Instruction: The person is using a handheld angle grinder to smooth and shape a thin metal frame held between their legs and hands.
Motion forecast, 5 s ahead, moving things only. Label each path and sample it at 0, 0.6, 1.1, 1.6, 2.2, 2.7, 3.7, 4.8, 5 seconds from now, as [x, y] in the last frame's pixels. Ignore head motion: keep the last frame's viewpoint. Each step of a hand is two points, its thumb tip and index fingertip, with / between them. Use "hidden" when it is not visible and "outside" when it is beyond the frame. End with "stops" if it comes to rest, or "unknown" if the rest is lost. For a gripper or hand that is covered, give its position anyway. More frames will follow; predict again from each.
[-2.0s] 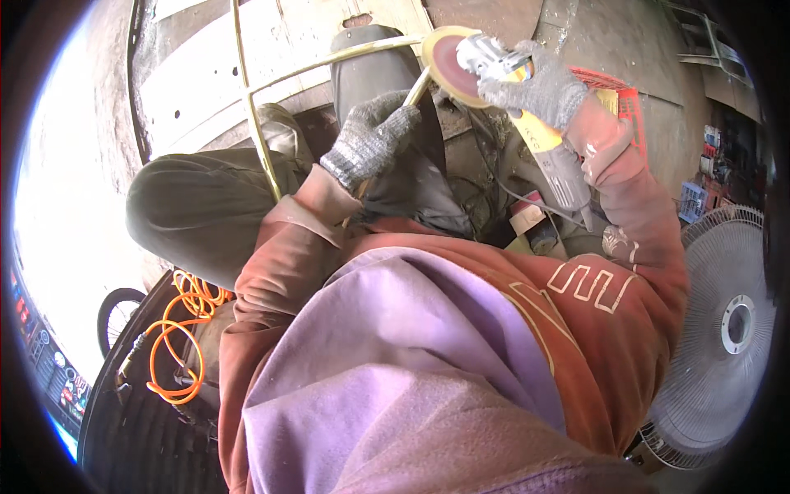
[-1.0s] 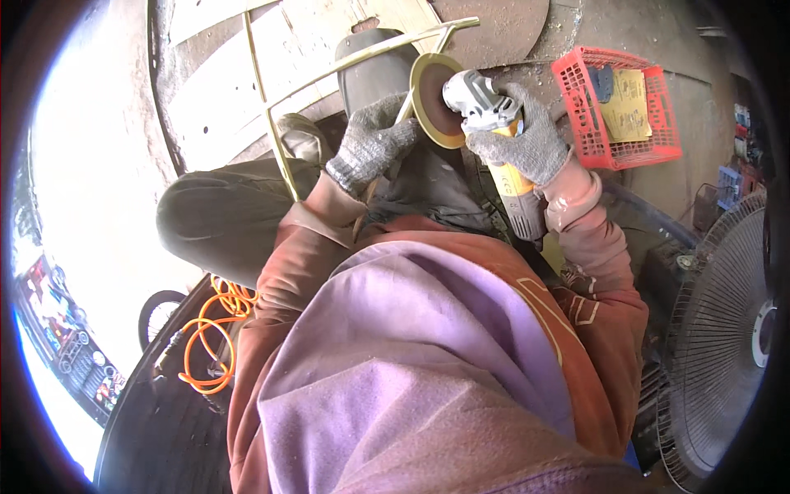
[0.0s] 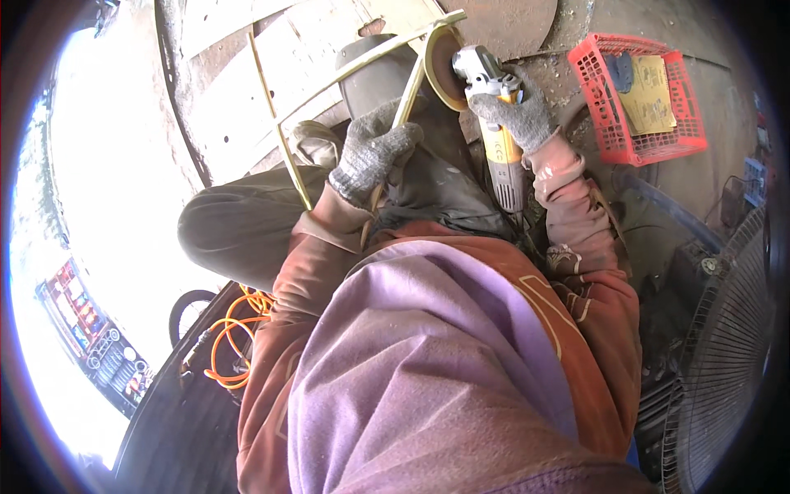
yellow and grey angle grinder: [494, 114] [492, 105] [502, 127] [466, 110] [436, 53] [437, 39] [420, 45] [433, 37] [445, 21]
thin brass-coloured metal rod frame: [348, 70] [348, 69] [356, 86] [260, 54] [259, 79] [263, 73] [260, 84] [261, 78] [257, 70]
left hand: [417, 131]/[421, 111] [417, 129]/[422, 109] [377, 129]/[386, 106] [240, 101]/[235, 79] [257, 105]/[243, 90] [259, 104]/[248, 91] [268, 106]/[256, 87] [265, 103]/[253, 87] [259, 106]/[247, 90]
right hand: [471, 101]/[482, 79] [466, 106]/[483, 69] [480, 139]/[505, 87] [431, 137]/[456, 55] [381, 89]/[408, 6] [379, 80]/outside [372, 88]/outside [379, 80]/outside [373, 68]/outside

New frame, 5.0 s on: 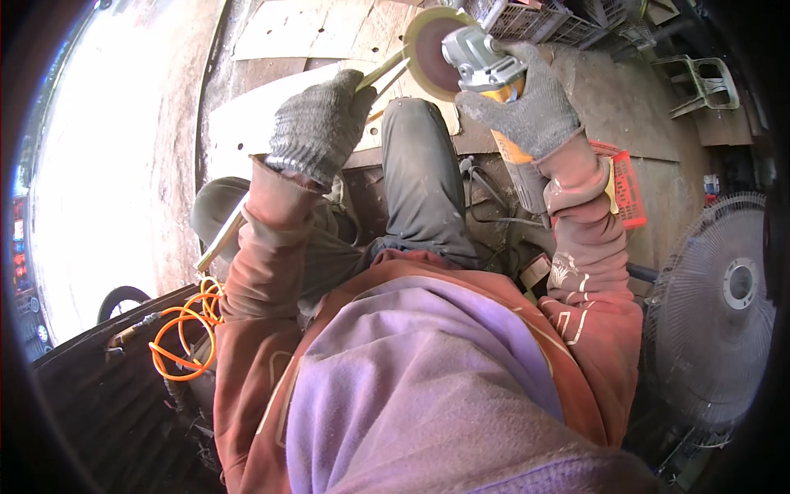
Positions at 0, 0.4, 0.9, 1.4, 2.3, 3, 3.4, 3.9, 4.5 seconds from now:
yellow and grey angle grinder: [500, 93] [488, 101] [472, 118] [430, 130] [491, 138] [455, 159] [518, 185] [530, 176] [496, 192]
thin brass-coloured metal rod frame: [380, 74] [375, 75] [367, 79] [313, 105] [359, 27] [446, 84] [416, 119] [421, 127] [403, 141]
left hand: [373, 95]/[359, 84] [367, 95]/[356, 85] [366, 94]/[355, 82] [295, 128]/[282, 126] [331, 55]/[318, 52] [355, 135]/[346, 120] [377, 152]/[365, 135] [384, 162]/[373, 145] [382, 165]/[374, 150]
right hand: [460, 102]/[484, 52] [456, 109]/[477, 69] [444, 127]/[457, 82] [402, 136]/[415, 94] [471, 141]/[488, 98] [425, 177]/[454, 119] [492, 182]/[512, 155] [507, 170]/[523, 154] [469, 191]/[490, 160]

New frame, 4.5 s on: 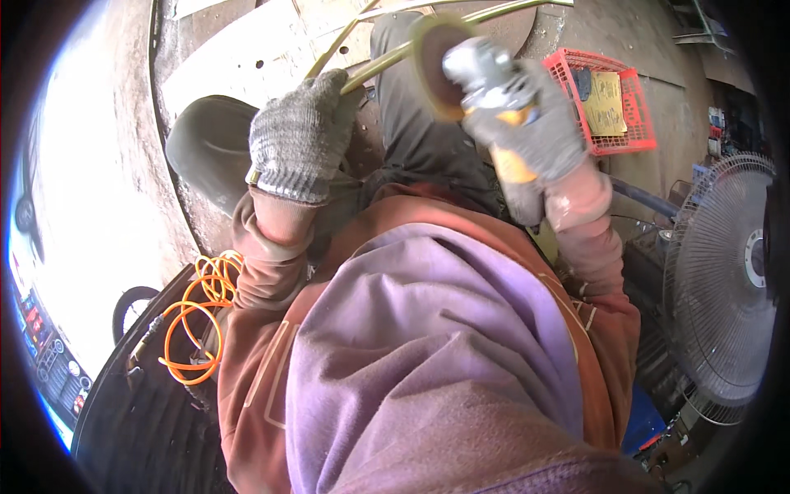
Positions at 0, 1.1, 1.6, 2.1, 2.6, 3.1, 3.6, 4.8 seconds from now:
yellow and grey angle grinder: [504, 117] [480, 131] [505, 108] [525, 98] [541, 91] [550, 90] [563, 82] [520, 111]
thin brass-coloured metal rod frame: [377, 64] [377, 92] [393, 88] [415, 92] [426, 88] [432, 82] [431, 82] [406, 104]
left hand: [355, 98]/[342, 81] [370, 111]/[365, 101] [372, 117]/[364, 111] [395, 125]/[378, 125] [396, 123]/[381, 126] [398, 125]/[382, 130] [398, 126]/[381, 130] [394, 129]/[385, 121]
right hand: [470, 118]/[491, 77] [452, 141]/[461, 104] [473, 109]/[486, 84] [498, 91]/[506, 75] [518, 79]/[527, 71] [522, 75]/[528, 65] [527, 72]/[530, 56] [493, 105]/[503, 85]

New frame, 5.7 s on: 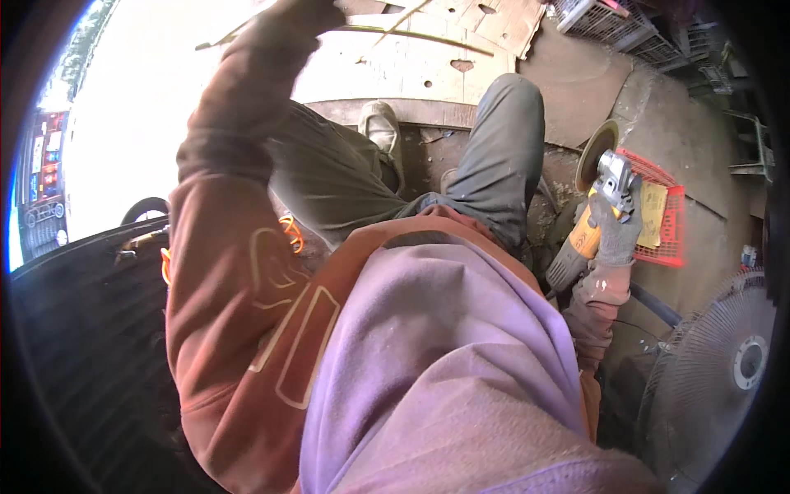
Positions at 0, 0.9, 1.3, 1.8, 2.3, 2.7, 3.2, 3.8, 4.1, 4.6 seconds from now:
yellow and grey angle grinder: [596, 216] [504, 76] [439, 92] [353, 66] [359, 66] [345, 64] [349, 81] [400, 96] [362, 111] [367, 116]
thin brass-coloured metal rod frame: [389, 31] [380, 6] outside outside outside outside [365, 5] [339, 38] [356, 30] [334, 34]
right hand: [594, 196]/[612, 180] [511, 43]/[480, 37] [436, 65]/[414, 66] [347, 42]/[345, 38] [352, 37]/[348, 38] [337, 38]/[332, 32] [339, 50]/[333, 48] [393, 60]/[384, 62] [363, 82]/[353, 81] [364, 92]/[349, 81]

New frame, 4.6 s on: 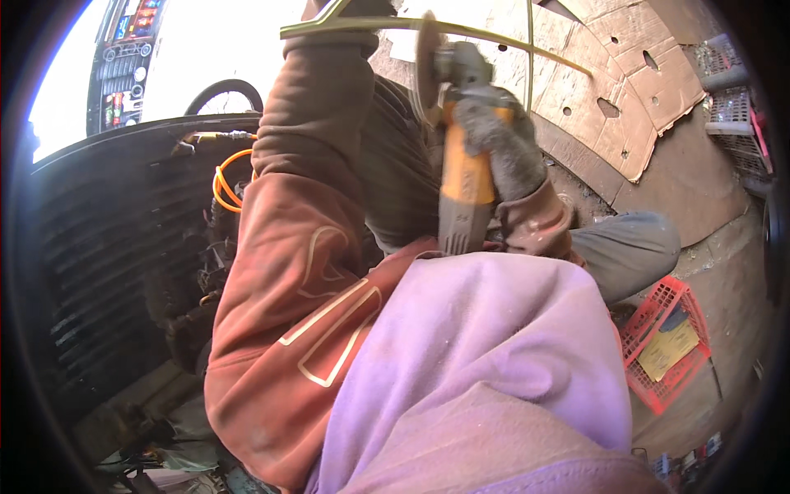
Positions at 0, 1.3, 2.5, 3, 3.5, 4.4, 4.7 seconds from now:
yellow and grey angle grinder: [465, 136] [481, 120] [521, 143] [495, 140] [496, 137] [513, 139] [503, 128]
thin brass-coloured metal rod frame: [469, 32] [512, 24] [467, 32] [508, 46] [522, 46] [541, 51] [539, 52]
left hand: outside outside outside [577, 9]/outside outside outside outside
right hand: [473, 112]/[466, 88] [493, 95]/[487, 77] [512, 118]/[513, 98] [494, 125]/[492, 101] [494, 125]/[495, 99] [512, 123]/[517, 98] [496, 117]/[504, 93]

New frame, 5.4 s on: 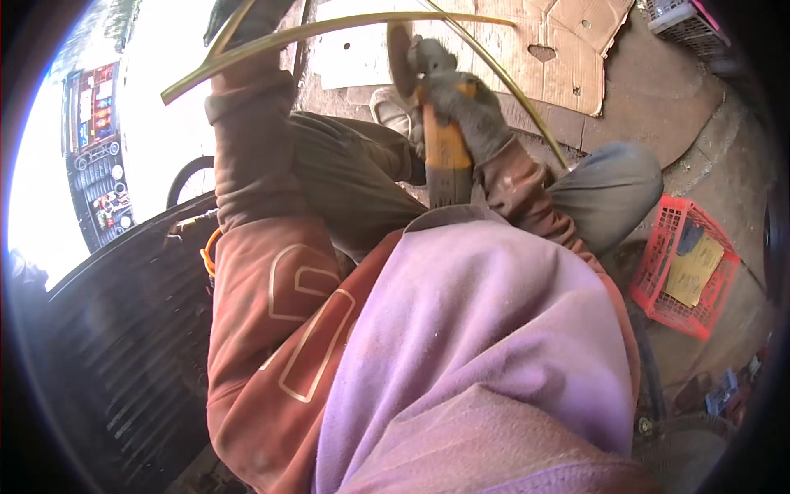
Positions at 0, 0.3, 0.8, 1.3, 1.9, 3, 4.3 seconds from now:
yellow and grey angle grinder: [444, 120] [416, 126] [420, 103] [490, 107] [621, 227] [642, 228] [439, 100]
thin brass-coloured metal rod frame: [395, 17] [397, 15] [424, 12] [524, 19] [536, 5] [297, 20] [367, 31]
right hand: [418, 107]/[422, 88] [397, 129]/[411, 86] [408, 86]/[408, 67] [504, 86]/[483, 69] [674, 239]/[640, 179] [658, 214]/[656, 185] [424, 87]/[433, 69]

